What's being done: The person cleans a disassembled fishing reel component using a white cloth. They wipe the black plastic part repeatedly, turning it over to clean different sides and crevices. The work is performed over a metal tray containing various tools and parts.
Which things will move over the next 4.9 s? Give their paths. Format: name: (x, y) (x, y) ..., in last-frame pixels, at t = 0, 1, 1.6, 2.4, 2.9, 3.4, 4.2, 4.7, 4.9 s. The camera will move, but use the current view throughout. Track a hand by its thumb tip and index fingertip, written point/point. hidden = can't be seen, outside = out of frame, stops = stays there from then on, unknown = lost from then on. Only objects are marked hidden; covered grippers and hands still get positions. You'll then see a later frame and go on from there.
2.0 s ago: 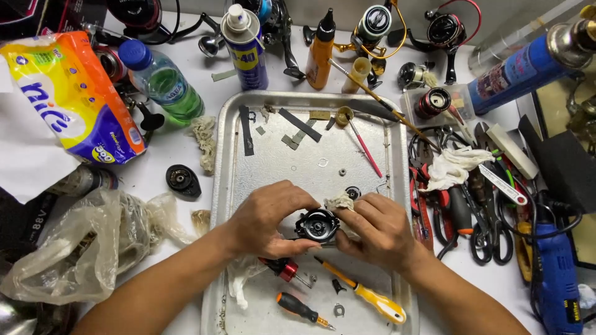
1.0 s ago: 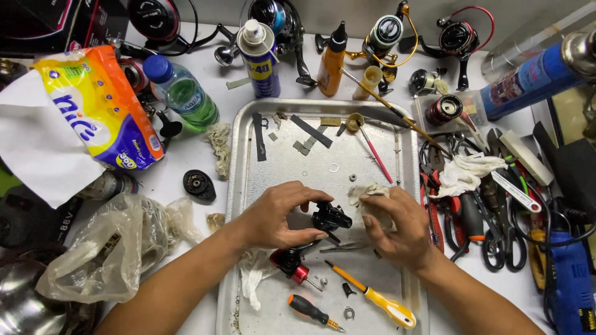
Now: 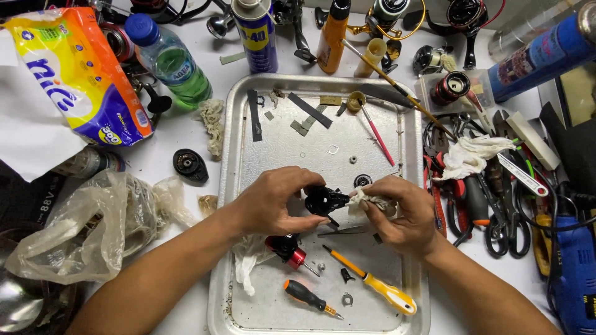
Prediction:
black plastic reel rotor: (324, 200) (328, 195) (327, 196) (329, 194) (332, 200) (332, 200) (333, 208) (331, 196) (328, 198)
stained white cloth: (372, 204) (363, 198) (351, 210) (357, 198) (360, 205) (355, 210) (355, 197) (361, 211) (360, 200)
left hand: (324, 221)/(324, 184) (329, 206)/(329, 186) (329, 205)/(334, 187) (332, 208)/(331, 176) (335, 213)/(336, 187) (335, 209)/(338, 191) (338, 225)/(341, 193) (331, 210)/(328, 181) (334, 219)/(325, 181)
right hand: (360, 201)/(364, 192) (352, 195)/(355, 183) (355, 197)/(353, 192) (358, 193)/(360, 183) (359, 192)/(359, 186) (354, 201)/(352, 193) (355, 207)/(355, 205) (358, 185)/(356, 184) (367, 185)/(364, 181)

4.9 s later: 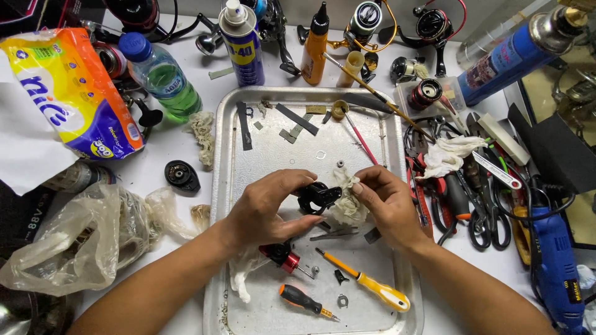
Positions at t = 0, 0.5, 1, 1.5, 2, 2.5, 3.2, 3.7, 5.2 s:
black plastic reel rotor: (318, 197) (318, 203) (316, 203) (318, 206) (320, 210) (323, 211) (315, 202) (315, 195) (316, 208)
stained white cloth: (348, 200) (349, 200) (346, 210) (349, 214) (357, 218) (346, 215) (354, 212) (358, 205) (362, 233)
left hand: (324, 217)/(314, 181) (317, 223)/(316, 184) (321, 219)/(321, 185) (322, 221)/(327, 189) (322, 227)/(328, 195) (324, 226)/(328, 196) (316, 221)/(318, 183) (312, 213)/(313, 178) (311, 227)/(321, 193)
right hand: (354, 185)/(351, 182) (356, 195)/(356, 188) (342, 205)/(341, 199) (343, 207)/(339, 203) (342, 217)/(351, 214) (344, 216)/(351, 215) (343, 210)/(342, 203) (354, 203)/(354, 195) (348, 211)/(347, 201)

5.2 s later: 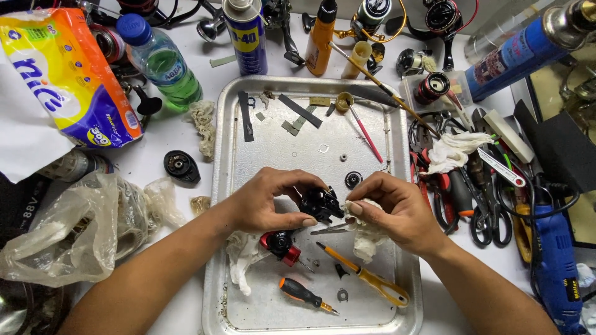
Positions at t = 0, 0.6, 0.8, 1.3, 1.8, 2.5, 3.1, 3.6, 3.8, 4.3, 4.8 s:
black plastic reel rotor: (320, 203) (319, 198) (318, 196) (319, 195) (320, 194) (323, 187) (320, 195) (323, 209) stops
stained white cloth: (366, 229) (357, 209) (359, 212) (359, 212) (356, 207) (360, 221) (376, 212) (358, 216) (367, 220) (364, 216) (346, 214)
left hand: (315, 222)/(326, 187) (314, 215)/(322, 180) (314, 214)/(321, 180) (314, 214)/(320, 179) (324, 213)/(321, 176) (324, 197)/(324, 175) (317, 211)/(325, 173) (329, 227)/(335, 192) stops
right hand: (353, 206)/(351, 197) (352, 204)/(351, 195) (349, 206)/(345, 199) (346, 203)/(344, 194) (345, 195)/(349, 197) (346, 203)/(346, 198) (356, 203)/(354, 194) (344, 213)/(342, 207) (346, 208)/(341, 203) (345, 207)/(340, 202) (350, 208)/(343, 210)

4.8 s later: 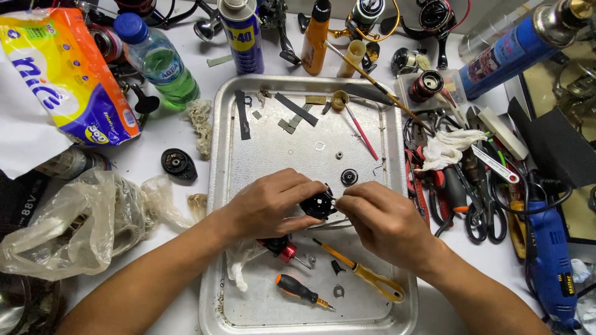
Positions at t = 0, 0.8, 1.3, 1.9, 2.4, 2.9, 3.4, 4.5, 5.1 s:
stained white cloth: (340, 208) (359, 210) (363, 196) (367, 209) (375, 202) (363, 204) (352, 200) (353, 204) (347, 209)
left hand: (324, 219)/(328, 187) (321, 218)/(326, 183) (321, 216)/(324, 183) (323, 219)/(327, 189) (319, 219)/(323, 184) (314, 212)/(316, 176) (316, 206)/(323, 175) (322, 208)/(322, 178) (320, 208)/(321, 181)
right hand: (344, 203)/(337, 205) (340, 201)/(337, 196) (357, 195)/(353, 186) (347, 188)/(343, 196) (369, 166)/(357, 165) (359, 191)/(357, 177) (346, 193)/(352, 186) (340, 198)/(340, 193) (330, 199)/(327, 194)

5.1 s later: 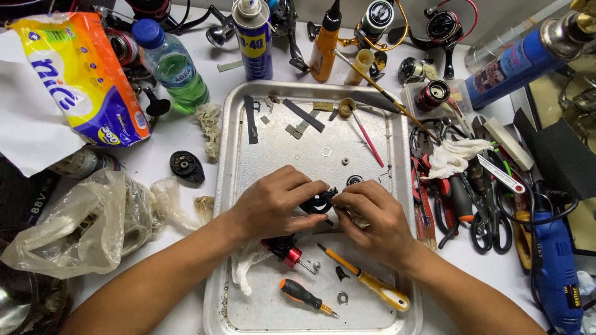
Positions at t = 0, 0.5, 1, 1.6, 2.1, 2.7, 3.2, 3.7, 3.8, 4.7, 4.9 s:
black plastic reel rotor: (318, 200) (317, 200) (316, 203) (314, 204) (317, 206) (323, 202) (323, 203) (323, 205) (323, 206) (322, 212) (320, 213)
stained white cloth: (354, 215) (347, 214) (337, 215) (343, 216) (327, 215) (360, 197) (361, 202) (358, 203) (360, 208) (355, 219) (354, 222)
left hand: (327, 213)/(328, 187) (327, 215)/(330, 186) (326, 218)/(328, 190) (328, 217)/(326, 188) (324, 217)/(326, 191) (322, 218)/(329, 187) (320, 223)/(326, 187) (319, 223)/(326, 188) (320, 223)/(327, 187) (322, 227)/(333, 195) (324, 227)/(334, 196)
right hand: (337, 205)/(334, 200) (340, 205)/(339, 200) (335, 207)/(332, 204) (337, 208)/(336, 200) (332, 218)/(327, 220) (369, 179)/(359, 170) (365, 187)/(355, 183) (364, 187)/(353, 184) (364, 189)/(354, 185) (345, 206)/(345, 203) (340, 211)/(343, 210)

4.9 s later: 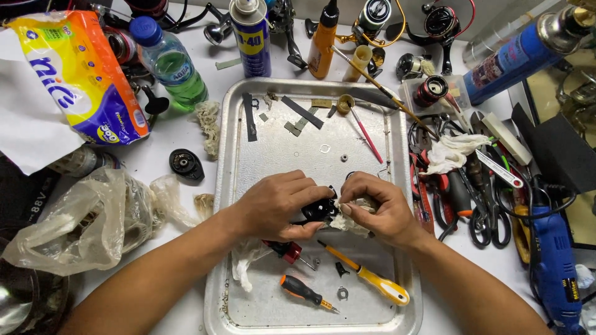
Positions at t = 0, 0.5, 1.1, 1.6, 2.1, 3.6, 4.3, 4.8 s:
black plastic reel rotor: (319, 208) (319, 210) (318, 209) (317, 203) (318, 211) (319, 200) (323, 196) (319, 191)
stained white cloth: (353, 218) (356, 220) (355, 220) (353, 215) (354, 226) (372, 202) (364, 201) (361, 195)
left hand: (323, 223)/(333, 192) (320, 227)/(332, 198) (322, 224)/(336, 198) (323, 219)/(331, 190) (319, 228)/(335, 200) (315, 222)/(320, 185) (322, 216)/(327, 182) (322, 209)/(324, 178)
right hand: (339, 207)/(342, 205) (339, 208)/(341, 209) (341, 210)/(345, 214) (344, 203)/(340, 200) (338, 216)/(342, 217) (375, 168)/(366, 174) (357, 182)/(357, 172) (350, 193)/(354, 172)

